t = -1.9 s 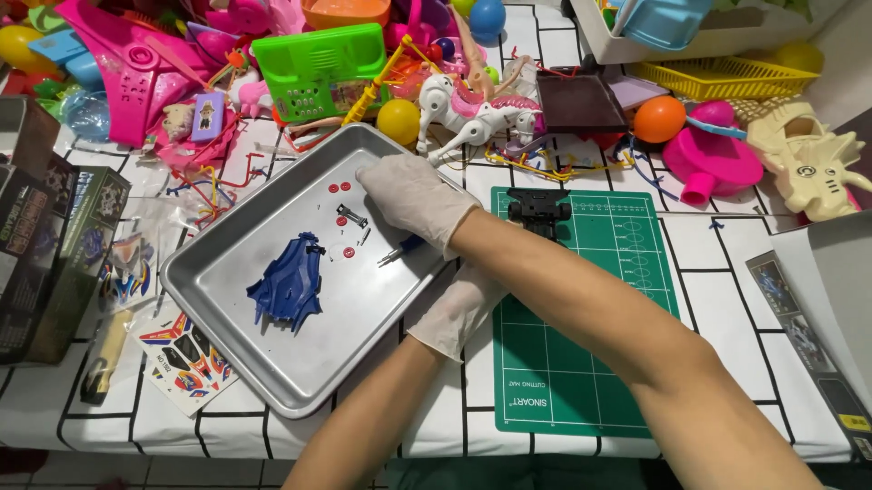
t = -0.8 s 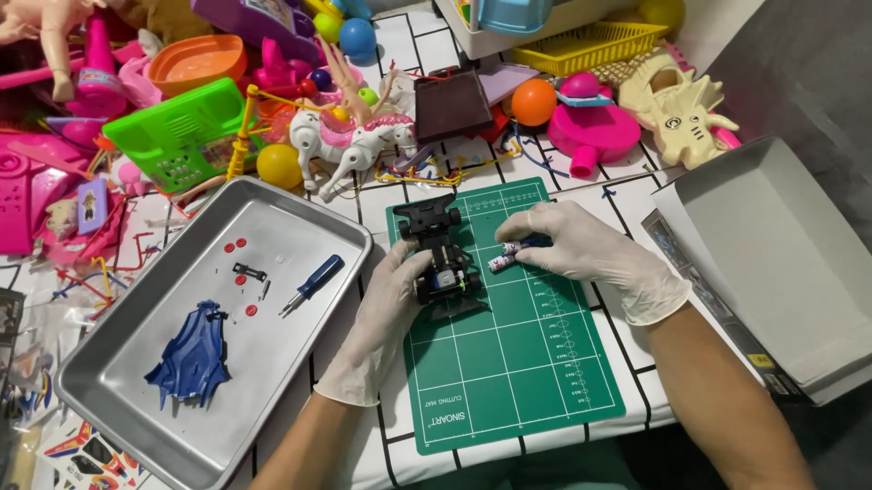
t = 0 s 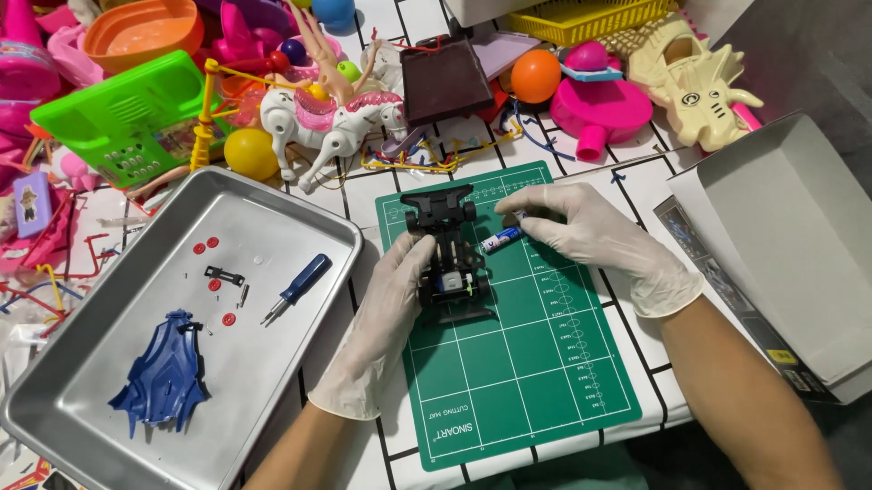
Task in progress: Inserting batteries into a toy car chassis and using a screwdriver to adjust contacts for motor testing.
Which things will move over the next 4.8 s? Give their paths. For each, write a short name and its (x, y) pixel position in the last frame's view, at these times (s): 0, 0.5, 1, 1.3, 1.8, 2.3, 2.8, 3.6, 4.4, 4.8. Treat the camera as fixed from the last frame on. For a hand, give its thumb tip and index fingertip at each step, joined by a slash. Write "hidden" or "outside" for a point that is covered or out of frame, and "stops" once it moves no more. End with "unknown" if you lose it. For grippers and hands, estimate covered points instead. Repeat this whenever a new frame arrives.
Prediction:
blue and white AA battery: (522, 216) (520, 230) (517, 244) (517, 240) (525, 237) (477, 246) (460, 252) (456, 254) (457, 247) (456, 244)
blue and white AA battery: (500, 238) (513, 274) (506, 269) stops
left hand: (441, 237)/(455, 238) (435, 231)/(457, 232) (435, 236)/(457, 229) (431, 233)/(452, 227) (434, 236)/(459, 231) (439, 249)/(455, 224) (439, 250)/(455, 221) (433, 252)/(451, 225) (434, 252)/(450, 222) (444, 261)/(447, 222)
right hand: (522, 223)/(494, 209) (527, 256)/(494, 258) (524, 251)/(492, 242) (524, 249)/(494, 235) (522, 246)/(501, 219) (480, 246)/(482, 218) (459, 245)/(461, 232) (455, 255)/(451, 231) (458, 251)/(455, 237) (463, 271)/(452, 236)

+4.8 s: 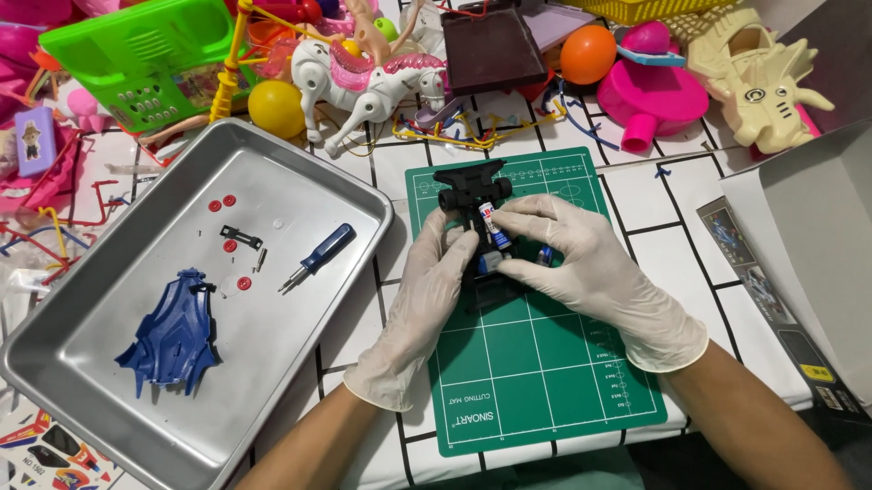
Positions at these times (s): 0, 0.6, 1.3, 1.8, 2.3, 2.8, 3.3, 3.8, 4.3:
black toy car chassis: (481, 234) (484, 235) (493, 237) (493, 237) (486, 247) (477, 265) (471, 263) (468, 265) (476, 266)
blue and white AA battery: (493, 226) (499, 221) (514, 230) (505, 235) (496, 244) (488, 260) (478, 264) (478, 262) (487, 262)
left hand: (482, 243)/(484, 202) (491, 252)/(484, 201) (495, 255)/(492, 203) (492, 251)/(488, 200) (490, 251)/(488, 210) (480, 244)/(455, 208) (470, 243)/(448, 201) (471, 250)/(459, 201) (482, 268)/(469, 198)
right hand: (497, 255)/(491, 217) (507, 240)/(499, 233) (513, 237)/(513, 200) (506, 233)/(501, 204) (501, 232)/(496, 218) (489, 248)/(485, 236) (488, 243)/(483, 242) (485, 247)/(481, 234) (491, 244)/(484, 228)

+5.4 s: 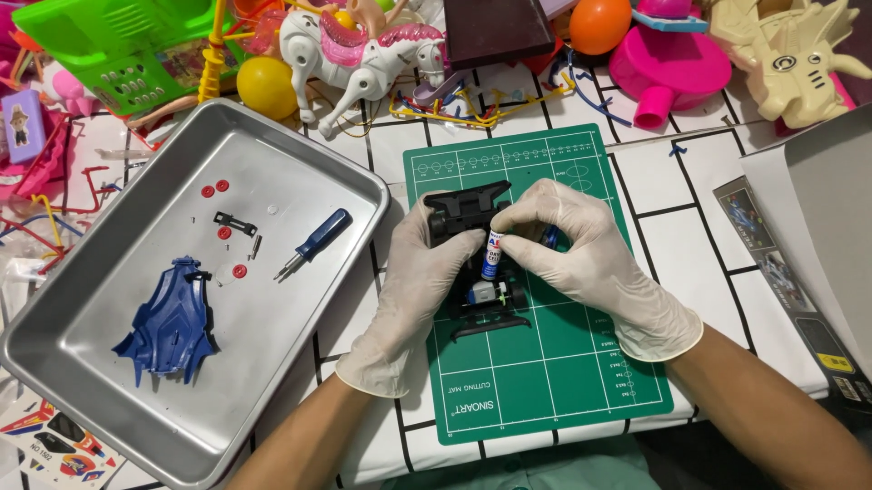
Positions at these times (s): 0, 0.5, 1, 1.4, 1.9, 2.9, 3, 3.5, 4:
black toy car chassis: (478, 259) (478, 262) (480, 268) (483, 266) (487, 273) (490, 277) stops
blue and white AA battery: (492, 255) (488, 250) (487, 252) (488, 255) (492, 264) (493, 267) (496, 267) (496, 270) (507, 265)
left hand: (485, 234)/(478, 206) (455, 240)/(465, 195) (462, 248)/(459, 186) (464, 249)/(458, 191) (467, 255)/(461, 197) (471, 258)/(471, 198) (471, 257)/(470, 199) (461, 233)/(473, 200) (464, 233)/(480, 206)
right hand: (501, 237)/(493, 226) (498, 236)/(487, 219) (496, 242)/(483, 221) (500, 246)/(486, 225) (499, 248)/(499, 242) (499, 251)/(493, 244) (503, 249)/(493, 239) (500, 259)/(492, 243) (507, 256)/(500, 234)

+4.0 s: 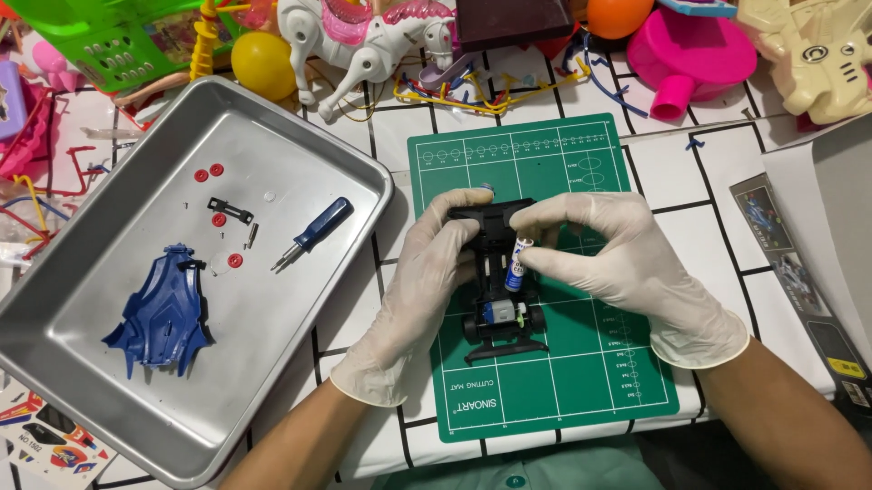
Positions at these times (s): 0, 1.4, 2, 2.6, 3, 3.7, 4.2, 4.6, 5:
black toy car chassis: (499, 280) (487, 270) (485, 272) (487, 264) (478, 259) (470, 256) (472, 257) (479, 263) (483, 260)
blue and white AA battery: (518, 264) (479, 265) (479, 266) (480, 259) (473, 253) (470, 252) (469, 253) (473, 260) (477, 257)
left hand: (473, 229)/(489, 200) (453, 213)/(483, 201) (450, 216)/(481, 202) (447, 210)/(476, 197) (443, 210)/(467, 194) (430, 216)/(458, 194) (433, 216)/(461, 193) (441, 217)/(466, 199) (446, 214)/(473, 197)
right hand: (518, 254)/(511, 232) (490, 299)/(484, 282) (490, 308)/(488, 292) (506, 276)/(481, 273) (488, 276)/(476, 268) (493, 266)/(478, 267) (486, 266)/(477, 267) (493, 261)/(478, 257) (482, 265)/(491, 261)

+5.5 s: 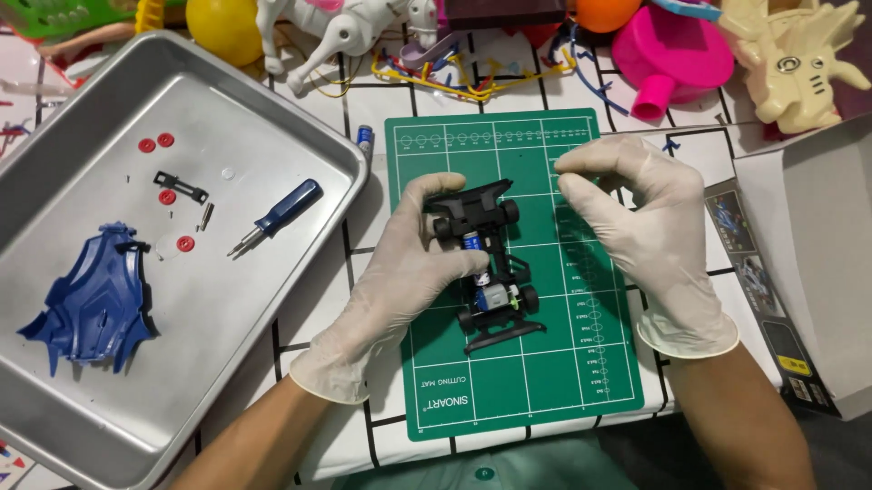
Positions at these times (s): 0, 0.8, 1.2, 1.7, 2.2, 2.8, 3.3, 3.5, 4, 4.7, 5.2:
black toy car chassis: (486, 265) (278, 136) (381, 174) (454, 200) (481, 214) (490, 224) (483, 219) (484, 220) (483, 221) (473, 211) (463, 208)
blue and white AA battery: (476, 256) (257, 136) (358, 158) (439, 199) (467, 210) (477, 216) (473, 214) (476, 215) (479, 213) (464, 205) (453, 198)
blue and white AA battery: (364, 140) (364, 140) (433, 137) (548, 132) (578, 169) (570, 171) (525, 213) (513, 220) (497, 211) (485, 202) (474, 195)
left hand: (483, 265)/(464, 185) (289, 119)/(284, 85) (375, 147)/(348, 98) (465, 192)/(443, 140) (477, 210)/(469, 164) (486, 211)/(487, 176) (480, 212)/(474, 174) (482, 218)/(474, 177) (485, 223)/(473, 178) (472, 206)/(460, 167) (462, 201)/(448, 171)
right hand: (563, 177)/(558, 171) (465, 179)/(437, 160) (358, 114)/(346, 95) (529, 148)/(552, 74) (580, 181)/(588, 134) (569, 182)/(584, 139) (528, 232)/(531, 174) (514, 240)/(515, 192) (497, 225)/(508, 206) (494, 231)/(492, 194) (486, 224)/(494, 211)

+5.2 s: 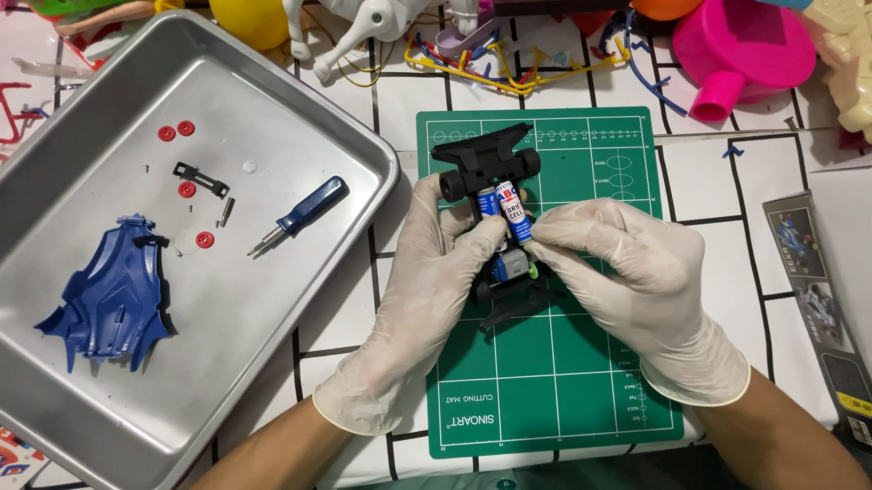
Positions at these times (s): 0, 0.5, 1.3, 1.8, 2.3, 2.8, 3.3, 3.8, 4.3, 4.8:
black toy car chassis: (500, 226) (490, 225) (488, 227) (489, 231) (494, 230) (503, 228) (502, 230) (510, 235) (520, 235) (543, 273)
blue and white AA battery: (490, 214) (483, 212) (479, 211) (479, 216) (486, 216) (495, 220) (494, 220) (503, 225) (510, 228) (531, 265)
blue and white AA battery: (514, 212) (505, 208) (499, 206) (500, 212) (505, 214) (513, 219) (511, 220) (520, 224) (528, 230) (556, 268)
left hand: (501, 219)/(485, 183) (494, 217)/(475, 181) (490, 216)/(470, 179) (493, 219)/(471, 188) (499, 220)/(480, 193) (504, 225)/(486, 190) (508, 229)/(489, 194) (511, 234)/(497, 201) (520, 234)/(507, 194) (571, 284)/(553, 236)
right hand: (526, 247)/(537, 233) (519, 240)/(530, 227) (519, 229)/(520, 229) (538, 224)/(513, 233) (523, 237)/(522, 231) (521, 246)/(524, 230) (535, 238)/(524, 236) (518, 241)/(528, 227) (542, 234)/(545, 225) (623, 193)/(567, 148)

